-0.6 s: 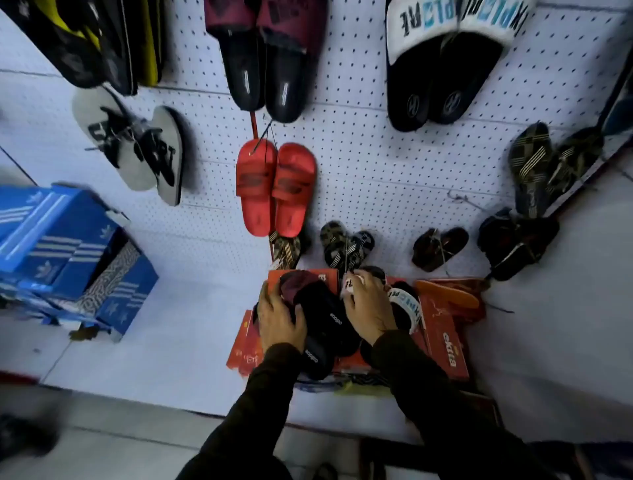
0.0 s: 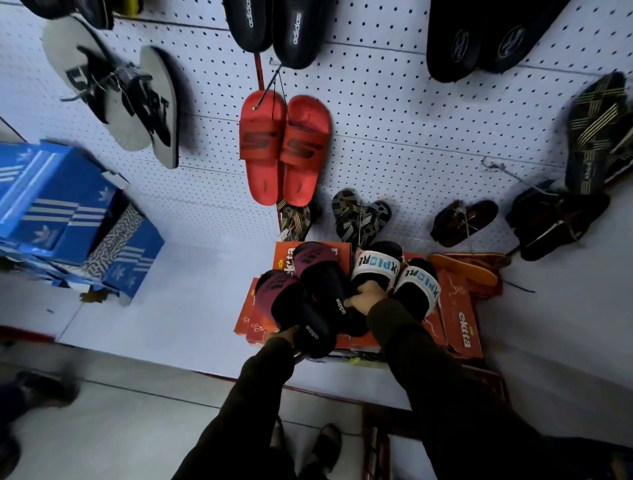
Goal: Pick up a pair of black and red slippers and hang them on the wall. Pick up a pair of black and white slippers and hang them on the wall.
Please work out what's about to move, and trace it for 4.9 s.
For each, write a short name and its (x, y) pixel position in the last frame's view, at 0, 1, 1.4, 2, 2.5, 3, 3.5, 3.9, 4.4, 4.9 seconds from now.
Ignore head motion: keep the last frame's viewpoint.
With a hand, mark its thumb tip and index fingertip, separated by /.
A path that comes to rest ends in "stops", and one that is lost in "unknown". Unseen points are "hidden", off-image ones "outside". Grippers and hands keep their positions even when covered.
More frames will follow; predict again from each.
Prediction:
black and dark red Adidas slipper pair: (309, 297) (266, 46) outside outside outside stops
black and white Explore slipper pair: (398, 284) (398, 284) (398, 284) (398, 284) (398, 284) (400, 293) (403, 292) (404, 282) (458, 173) outside
left hand: (305, 331)/(301, 331) (210, 121)/(194, 98) outside (182, 15)/outside (267, 160)/(265, 147) (353, 289)/(342, 278) (366, 309)/(350, 308) (365, 306)/(356, 305) (388, 227)/(373, 217) (467, 39)/(447, 32)
right hand: (346, 304)/(354, 298) (328, 150)/(347, 122) outside (294, 66)/(311, 46) (343, 184)/(351, 168) (405, 318)/(413, 311) (407, 333)/(409, 325) (417, 327)/(421, 313) (467, 249)/(484, 225) (632, 66)/outside

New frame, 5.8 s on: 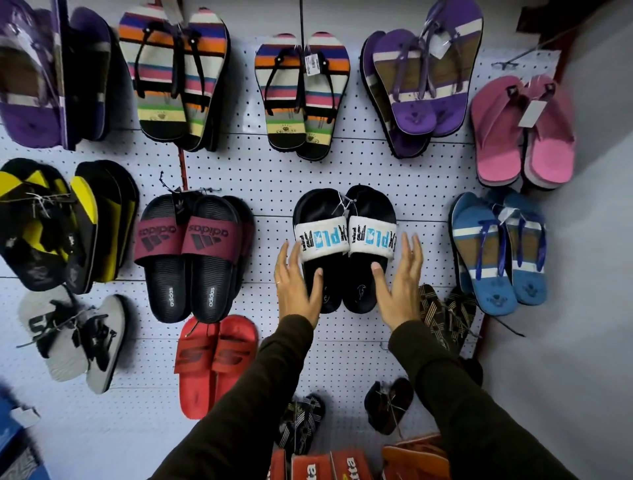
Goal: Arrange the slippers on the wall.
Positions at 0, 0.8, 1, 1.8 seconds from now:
black and white Explore slipper pair: (345, 248) (337, 246) (334, 246) (324, 243)
left hand: (318, 268)/(296, 242) (319, 258)/(315, 228) (284, 259)/(280, 227) (180, 266)/(173, 235)
right hand: (375, 261)/(405, 233) (352, 254)/(366, 228) (319, 252)/(334, 226) (199, 263)/(211, 233)

